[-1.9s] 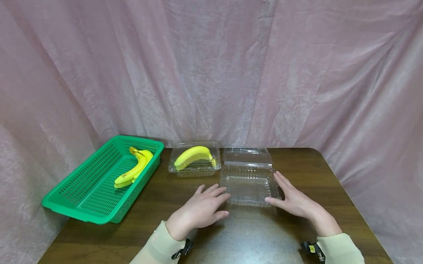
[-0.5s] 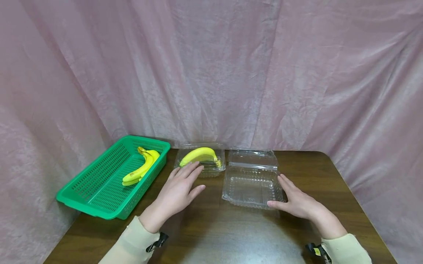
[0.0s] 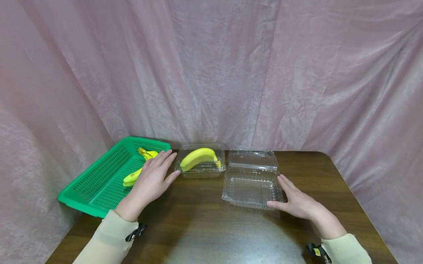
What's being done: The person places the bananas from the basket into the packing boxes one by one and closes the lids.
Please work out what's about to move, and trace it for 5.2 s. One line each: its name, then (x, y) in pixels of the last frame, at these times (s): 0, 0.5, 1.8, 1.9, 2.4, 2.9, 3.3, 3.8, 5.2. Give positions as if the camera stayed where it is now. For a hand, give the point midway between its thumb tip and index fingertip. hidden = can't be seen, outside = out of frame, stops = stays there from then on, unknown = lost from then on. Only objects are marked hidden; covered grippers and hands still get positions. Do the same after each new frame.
bunch of yellow bananas: (141, 169) (141, 169) (141, 169) (141, 169) (141, 169) (141, 169) (141, 169) (141, 169) (153, 163)
left hand: (176, 163) (164, 159) (145, 152) (144, 152) (142, 152) (143, 153) (145, 154) (147, 160) (144, 165)

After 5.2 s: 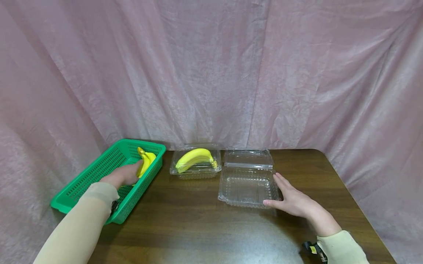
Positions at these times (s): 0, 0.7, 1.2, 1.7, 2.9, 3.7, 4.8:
bunch of yellow bananas: (143, 168) (144, 167) (143, 167) (142, 168) (133, 154) (141, 146) (163, 146)
left hand: (139, 168) (138, 169) (140, 169) (142, 170) (130, 154) (137, 148) (158, 149)

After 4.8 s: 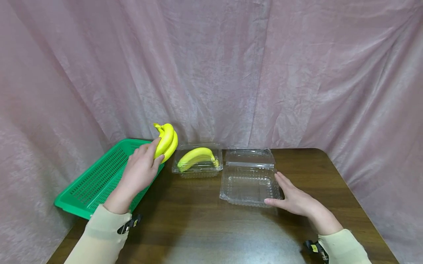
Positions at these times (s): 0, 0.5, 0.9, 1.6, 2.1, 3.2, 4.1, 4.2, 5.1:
bunch of yellow bananas: (165, 144) (179, 149) (189, 152) (206, 153) (222, 156) (246, 167) (251, 172) (253, 172) (259, 182)
left hand: (160, 147) (173, 154) (184, 157) (200, 159) (216, 162) (238, 172) (245, 176) (246, 176) (252, 184)

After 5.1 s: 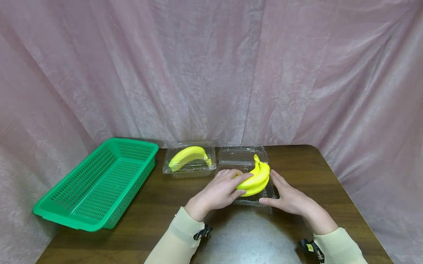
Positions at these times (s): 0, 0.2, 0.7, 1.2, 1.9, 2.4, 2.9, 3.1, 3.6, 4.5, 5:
bunch of yellow bananas: (254, 181) (254, 184) (255, 188) (255, 190) (253, 191) (256, 193) (258, 195) (257, 195) stops
left hand: (247, 184) (247, 185) (247, 189) (245, 190) (247, 188) (251, 190) (252, 190) (250, 186) (235, 171) (232, 164) (231, 164)

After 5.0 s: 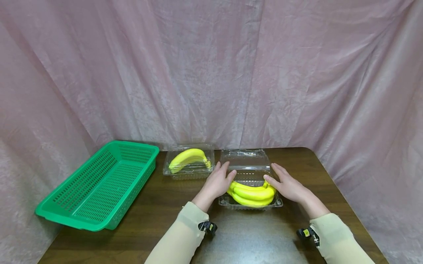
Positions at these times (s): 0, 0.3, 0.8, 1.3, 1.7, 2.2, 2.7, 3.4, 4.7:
left hand: (230, 165) (230, 166) (230, 166) (230, 166) (231, 167) (230, 166) (230, 164) (229, 163) (224, 156)

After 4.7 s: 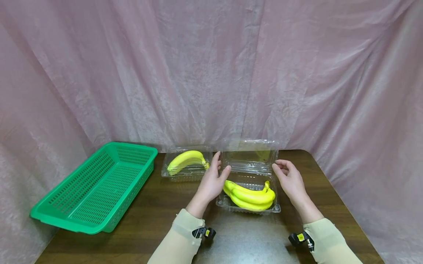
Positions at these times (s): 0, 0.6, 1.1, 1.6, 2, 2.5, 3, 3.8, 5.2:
left hand: (223, 158) (222, 158) (221, 161) (221, 163) (222, 166) (224, 171) (226, 174) (228, 179) (225, 181)
right hand: (272, 162) (275, 162) (277, 166) (277, 169) (277, 172) (279, 174) (276, 174) (275, 173) (271, 179)

